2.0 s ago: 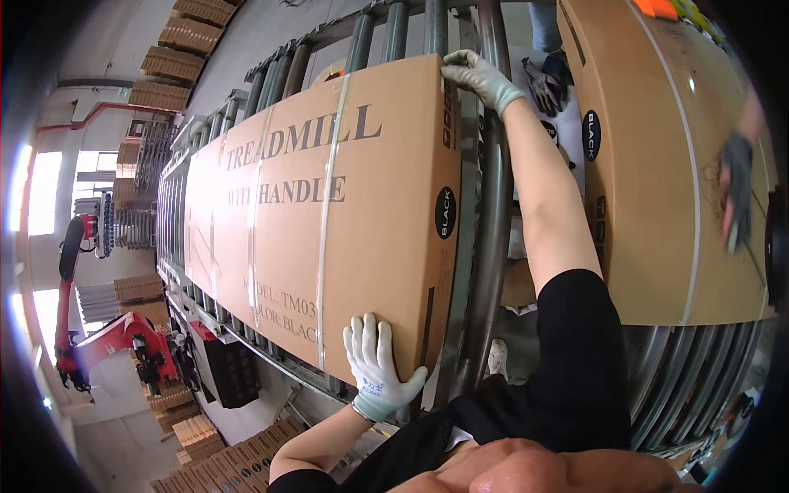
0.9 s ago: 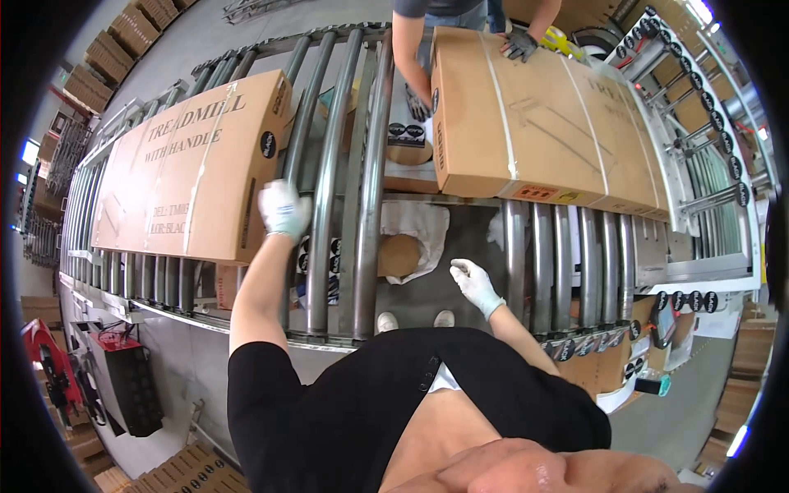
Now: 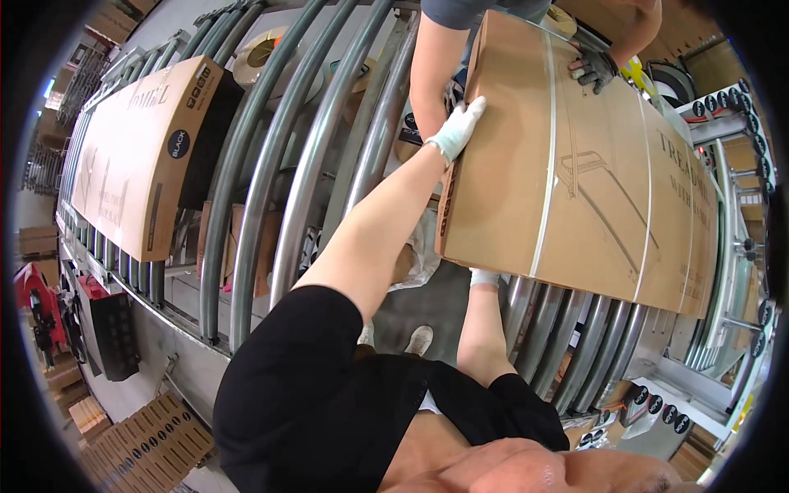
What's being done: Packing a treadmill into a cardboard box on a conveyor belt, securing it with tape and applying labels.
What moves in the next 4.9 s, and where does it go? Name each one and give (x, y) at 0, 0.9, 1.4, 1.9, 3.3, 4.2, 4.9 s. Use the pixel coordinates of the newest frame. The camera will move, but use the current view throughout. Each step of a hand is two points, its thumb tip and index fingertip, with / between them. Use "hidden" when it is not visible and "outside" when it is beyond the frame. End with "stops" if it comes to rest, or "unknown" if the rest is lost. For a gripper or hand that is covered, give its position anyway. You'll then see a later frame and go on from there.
treadmill cardboard box: (592, 179) (646, 305) stops
blue and orange tape dispenser: hidden (482, 299) (526, 229) (385, 305) (493, 152) (428, 395) hidden
left hand: (482, 113)/(468, 115) (347, 312)/(353, 302) (340, 313)/(355, 312) (336, 309)/(369, 307) (518, 57)/(503, 42) (453, 293)/(475, 274) (441, 288)/(469, 268)
right hand: (500, 238)/(491, 221) (485, 311)/(475, 310) (542, 285)/(530, 282) (404, 363)/(410, 343) (521, 151)/(538, 136) (407, 388)/(437, 357) (377, 303)/(391, 286)

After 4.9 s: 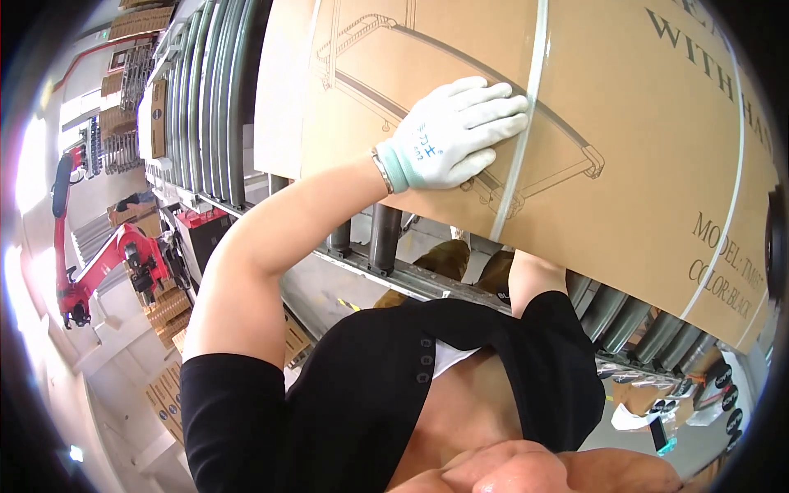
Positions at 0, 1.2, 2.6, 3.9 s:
treadmill cardboard box: (542, 123) (577, 74) (552, 72) (418, 51)
left hand: (485, 145)/(522, 115) (452, 137)/(484, 103) (533, 204)/(539, 148) (579, 276)/(592, 238)
right hand: (451, 188)/(470, 171) (562, 217)/(551, 212) (670, 246)/(660, 277) (566, 198)/(556, 190)

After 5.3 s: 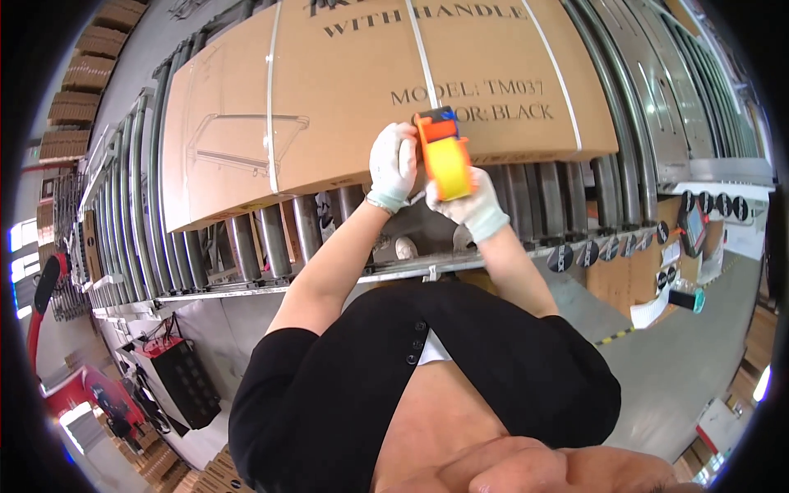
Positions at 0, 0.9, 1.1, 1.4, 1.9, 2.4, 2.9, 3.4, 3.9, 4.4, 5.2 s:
treadmill cardboard box: (370, 99) (370, 99) (370, 99) (370, 99) (370, 99) (370, 99) (370, 99) (370, 99) (370, 99) (319, 157) (303, 127)
blue and orange tape dispenser: (444, 154) (429, 96) (417, 78) (416, 44) (433, 107) (434, 208) hidden hidden hidden hidden hidden
round BLACK sticker: hidden hidden hidden hidden hidden (487, 243) (487, 243) (487, 243) (487, 243) (485, 242) (490, 176)
left hand: (408, 140)/(411, 138) (412, 38)/(409, 43) outside outside (381, 45)/(362, 30) (415, 107)/(395, 83) (406, 112)/(389, 80) (410, 109)/(396, 79) (410, 104)/(396, 79) (457, 126)/(453, 96) (458, 155)/(462, 142)
right hand: (457, 163)/(437, 163) (426, 108)/(446, 80) (414, 76)/(432, 61) (411, 27)/(429, 25) (430, 113)/(439, 102) (431, 226)/(441, 201) (417, 208)/(423, 193) (435, 198)/(439, 182) (458, 189)/(467, 172) (483, 235)/(496, 229) (499, 175)/(499, 154)

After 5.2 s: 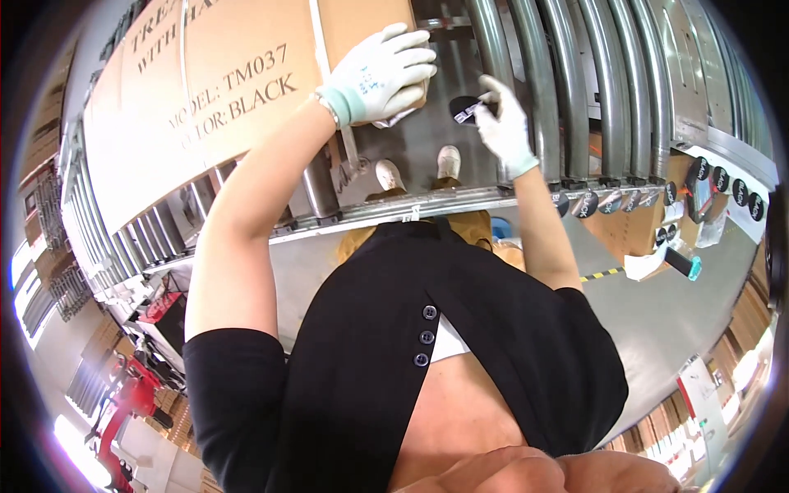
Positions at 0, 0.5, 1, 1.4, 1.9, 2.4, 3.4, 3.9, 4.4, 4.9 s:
treadmill cardboard box: (222, 80) (196, 65) (176, 81) (174, 82) (165, 81) (126, 116) (174, 270) stops
round BLACK sticker: (466, 110) outside outside (218, 153) stops
left hand: (419, 86)/(425, 68) (336, 113)/(348, 89) (288, 139)/(302, 113) (278, 143)/(291, 118) (270, 150)/(281, 120) (250, 138)/(254, 120) (325, 176)/(303, 176) (446, 266)/(448, 267) (477, 249)/(478, 247) (470, 252)/(472, 248)
right hand: (479, 106)/(479, 80) outside outside (294, 8)/outside (267, 27)/(287, 11) (219, 20)/outside (373, 107)/(376, 87) (403, 141)/(409, 120) stops

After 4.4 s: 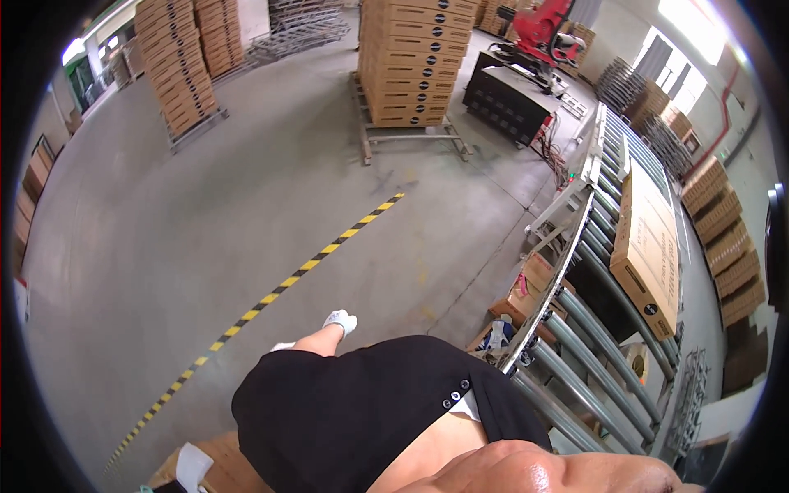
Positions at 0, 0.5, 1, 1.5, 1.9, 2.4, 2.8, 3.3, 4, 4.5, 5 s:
blue coated work glove: hidden hidden hidden hidden hidden hidden hidden (535, 299) (515, 318) (509, 330) (513, 319)
left hand: (354, 318)/(347, 319) (361, 311)/(354, 314) (364, 320)/(357, 321) (370, 321)/(361, 323) (366, 325)/(358, 327) (364, 328)/(357, 331) (356, 337)/(354, 338) (369, 313)/(363, 317) (369, 306)/(360, 309) (366, 317)/(364, 322) (410, 306)/(406, 312)
right hand: (488, 368)/(493, 382) (491, 369)/(493, 384) (497, 369)/(496, 383) (497, 370)/(495, 383) (497, 371)/(496, 383) (496, 373)/(495, 386) (498, 373)/(499, 390) (502, 338)/(517, 333) (493, 329)/(499, 326) (501, 335)/(502, 332) (496, 327)/(497, 329)

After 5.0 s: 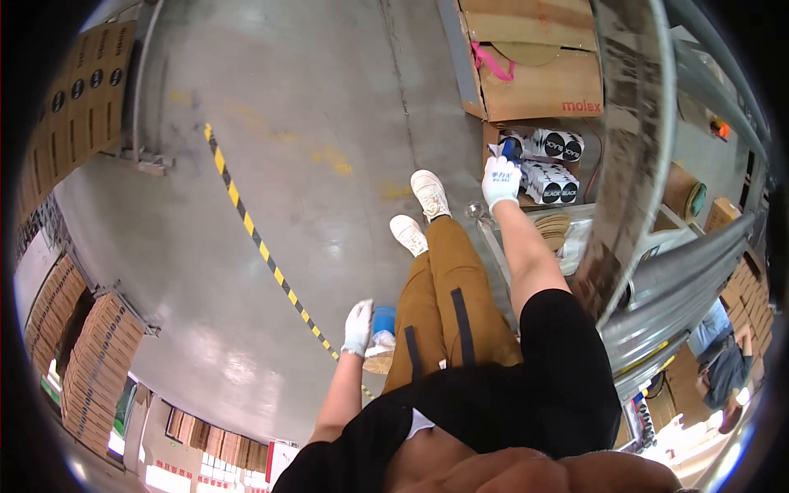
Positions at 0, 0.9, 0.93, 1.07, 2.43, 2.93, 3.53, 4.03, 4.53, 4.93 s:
blue coated work glove: (509, 150) outside outside outside (349, 471) (314, 441) (308, 477) outside outside hidden
blue coated work glove: (503, 155) (287, 363) (287, 372) (318, 404) (319, 402) (402, 381) (385, 438) (352, 452) (352, 465) (352, 428)
left hand: (368, 304)/(371, 302) (293, 418)/(303, 405) (294, 426)/(303, 412) (299, 452)/(305, 436) (363, 438)/(353, 430) (374, 430)/(371, 416) (384, 492)/(378, 477) outside outside (333, 470)/(337, 459)
right hand: (490, 167)/(491, 165) (343, 475)/(312, 491) (343, 480)/outside (347, 492)/outside (346, 444)/(350, 445) (326, 420)/(313, 421) (285, 468)/(264, 455) outside/(254, 477) outside outside/(243, 457)

